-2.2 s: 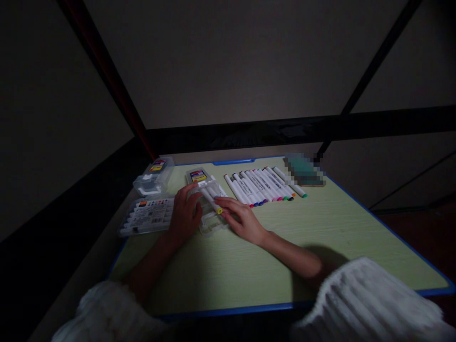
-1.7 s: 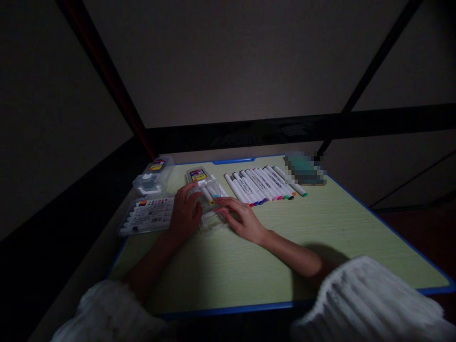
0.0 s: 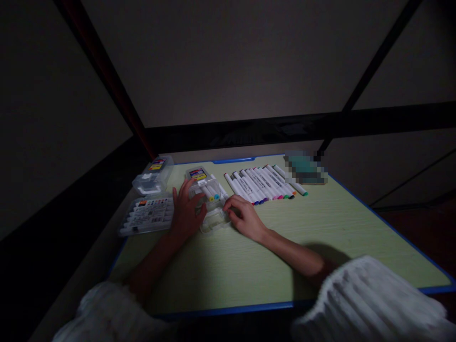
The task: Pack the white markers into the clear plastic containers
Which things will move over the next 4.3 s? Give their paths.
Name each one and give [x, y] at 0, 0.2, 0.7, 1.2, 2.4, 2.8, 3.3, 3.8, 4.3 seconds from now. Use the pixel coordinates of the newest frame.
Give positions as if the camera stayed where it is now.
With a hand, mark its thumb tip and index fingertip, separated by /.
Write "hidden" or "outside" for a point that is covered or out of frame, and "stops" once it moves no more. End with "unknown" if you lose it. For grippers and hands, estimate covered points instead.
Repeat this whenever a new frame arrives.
right hand: [232, 213]/[224, 213] [232, 213]/[224, 214] [231, 213]/[224, 214] [231, 213]/[224, 214] [230, 213]/[224, 215] [230, 213]/[224, 215] [230, 213]/[224, 211] [230, 212]/[224, 212] [237, 203]/[231, 202]

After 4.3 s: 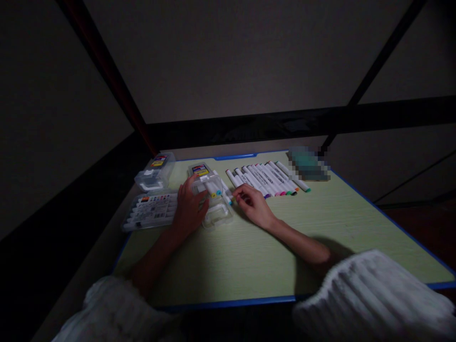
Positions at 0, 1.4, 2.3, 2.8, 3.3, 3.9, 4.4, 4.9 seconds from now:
right hand: [239, 199]/[233, 198] [249, 201]/[253, 199] [239, 203]/[247, 201] [238, 201]/[245, 200] [243, 197]/[246, 197] [240, 201]/[247, 200] [245, 195]/[247, 195] [252, 183]/[253, 180]

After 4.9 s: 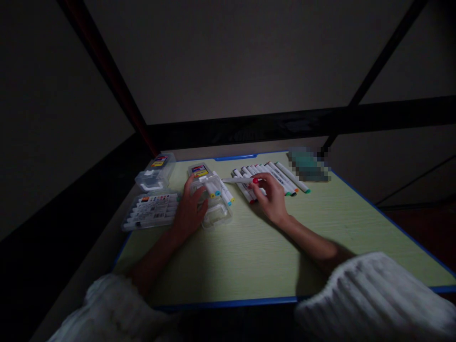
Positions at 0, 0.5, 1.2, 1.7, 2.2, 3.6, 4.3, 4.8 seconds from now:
white marker with red cap: [241, 180] [244, 182] [237, 198] [242, 199] [232, 206] [219, 205] [215, 201] [215, 202]
right hand: [252, 184]/[253, 181] [253, 185]/[254, 181] [242, 206]/[234, 199] [247, 209]/[244, 195] [244, 221]/[236, 206] [228, 218]/[221, 213] [226, 215]/[220, 210] [225, 224]/[224, 227]

